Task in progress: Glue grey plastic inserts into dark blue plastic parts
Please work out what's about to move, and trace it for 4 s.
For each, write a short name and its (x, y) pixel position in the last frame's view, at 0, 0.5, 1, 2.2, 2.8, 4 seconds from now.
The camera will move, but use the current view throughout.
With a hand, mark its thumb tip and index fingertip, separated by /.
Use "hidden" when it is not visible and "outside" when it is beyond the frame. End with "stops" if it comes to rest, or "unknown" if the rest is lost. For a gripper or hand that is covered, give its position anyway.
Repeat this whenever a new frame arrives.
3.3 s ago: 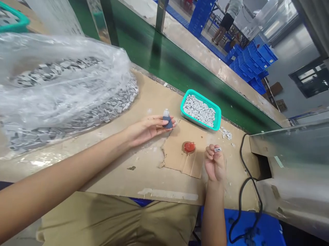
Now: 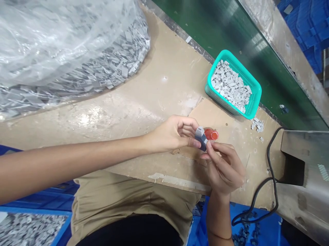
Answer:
dark blue plastic part with grey tip: (202, 139) (196, 128) (194, 107) (170, 72) (171, 75) hidden
small grey plastic insert: (206, 141) (200, 132) (191, 110) hidden hidden hidden
small grey plastic insert: hidden hidden hidden hidden (250, 120) (246, 134)
left hand: (204, 151)/(200, 141) (204, 140)/(197, 131) (192, 106)/(203, 101) (174, 78)/(175, 61) (174, 54)/(174, 52) (232, 43)/(233, 41)
right hand: (205, 152)/(210, 147) (201, 150)/(203, 136) (243, 146)/(264, 128) (225, 73)/(229, 72) (262, 121)/(249, 115) (250, 138)/(243, 130)

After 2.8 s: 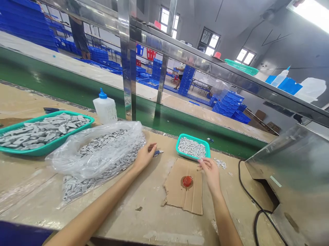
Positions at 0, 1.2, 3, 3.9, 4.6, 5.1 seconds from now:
dark blue plastic part with grey tip: hidden hidden (166, 152) (172, 154) (176, 158) (179, 162)
small grey plastic insert: (199, 160) (208, 170) (197, 169) (195, 175) (191, 177) (190, 176)
left hand: (158, 145)/(158, 143) (183, 131)/(184, 129) (168, 153)/(167, 150) (172, 156)/(174, 154) (177, 160)/(178, 159) (180, 166)/(180, 162)
right hand: (201, 158)/(200, 158) (209, 170)/(207, 168) (198, 173)/(198, 168) (196, 177)/(195, 174) (197, 179)/(191, 177) (197, 178)/(191, 177)

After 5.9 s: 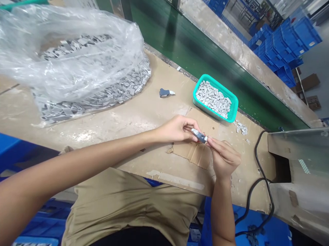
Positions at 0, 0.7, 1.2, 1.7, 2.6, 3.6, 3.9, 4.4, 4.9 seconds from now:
dark blue plastic part with grey tip: (199, 136) (199, 137) (199, 133) (196, 126) (160, 87) (162, 89) stops
small grey plastic insert: (206, 139) (204, 138) (202, 133) (200, 129) hidden hidden hidden hidden hidden
small grey plastic insert: hidden hidden hidden hidden hidden hidden (225, 121) (213, 131) (213, 129)
left hand: (198, 141)/(199, 136) (199, 142)/(199, 138) (200, 139)/(199, 134) (199, 130)/(199, 123) (166, 83)/(163, 80) (220, 102)/(218, 104) (222, 118)/(222, 119) (219, 131)/(207, 133) (213, 121)/(202, 122)
right hand: (210, 144)/(209, 141) (209, 144)/(207, 140) (209, 143)/(205, 135) (214, 142)/(215, 131) (224, 129)/(219, 121) (229, 126)/(227, 119) (233, 129)/(230, 118) (213, 133)/(211, 126) (215, 133)/(212, 130)

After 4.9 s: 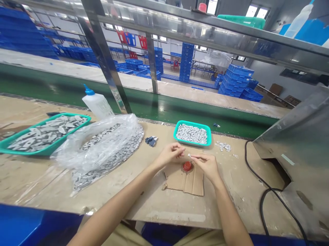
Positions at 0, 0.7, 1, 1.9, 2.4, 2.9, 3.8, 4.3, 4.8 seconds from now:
dark blue plastic part with grey tip: hidden hidden hidden hidden (190, 119) (185, 126) (171, 145) (182, 162) (183, 166)
small grey plastic insert: (189, 155) (188, 164) (187, 164) (188, 163) (188, 162) (190, 158) (188, 163) (190, 162) (186, 165)
left hand: (184, 149)/(181, 153) (167, 142)/(167, 144) (167, 141)/(167, 143) (164, 138)/(164, 142) (186, 117)/(187, 118) unknown
right hand: (191, 158)/(189, 156) (195, 167)/(188, 165) (194, 167)/(187, 166) (194, 165)/(187, 164) (191, 164)/(186, 162) (193, 160)/(188, 160) (192, 166)/(188, 164) (193, 165)/(191, 163) (191, 168)/(187, 166)

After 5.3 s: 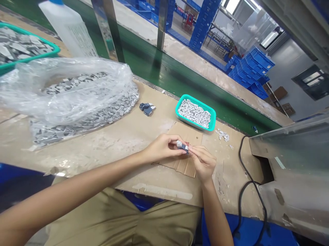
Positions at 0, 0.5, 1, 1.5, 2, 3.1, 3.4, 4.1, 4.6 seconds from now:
dark blue plastic part with grey tip: (182, 146) (182, 147) (181, 146) (180, 142) (186, 153) (185, 154) (183, 150) (183, 150) (187, 145)
left hand: (187, 154)/(186, 149) (186, 153)/(186, 148) (185, 152)/(185, 148) (182, 147)/(185, 142) (185, 153)/(188, 150) (185, 157)/(189, 154) (183, 152)/(186, 151) (186, 153)/(186, 152) (186, 153)/(189, 146)
right hand: (191, 152)/(188, 149) (192, 152)/(188, 148) (194, 156)/(188, 148) (192, 154)/(185, 146) (183, 159)/(182, 143) (182, 159)/(180, 144) (186, 162)/(179, 145) (185, 157)/(178, 155) (183, 154)/(186, 149)

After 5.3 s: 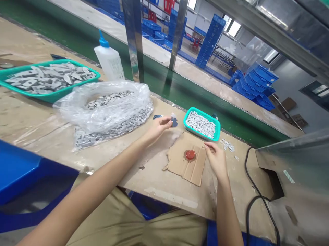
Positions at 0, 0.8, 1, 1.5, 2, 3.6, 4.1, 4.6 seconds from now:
small grey plastic insert: hidden hidden (201, 129) (202, 147) (195, 153) (194, 152) (192, 154) (199, 150)
dark blue plastic part with grey tip: hidden hidden hidden hidden hidden (181, 95) (183, 125) (191, 148)
left hand: (174, 124)/(175, 123) (167, 120)/(167, 116) (167, 120)/(167, 117) (167, 120)/(169, 118) (165, 119)/(168, 118) (189, 93)/(185, 94) (184, 125)/(185, 124) (191, 151)/(193, 145)
right hand: (207, 145)/(204, 143) (199, 130)/(197, 129) (201, 130)/(200, 130) (202, 150)/(201, 145) (196, 154)/(195, 152) (198, 154)/(191, 150) (196, 155)/(190, 153) (199, 151)/(199, 148)

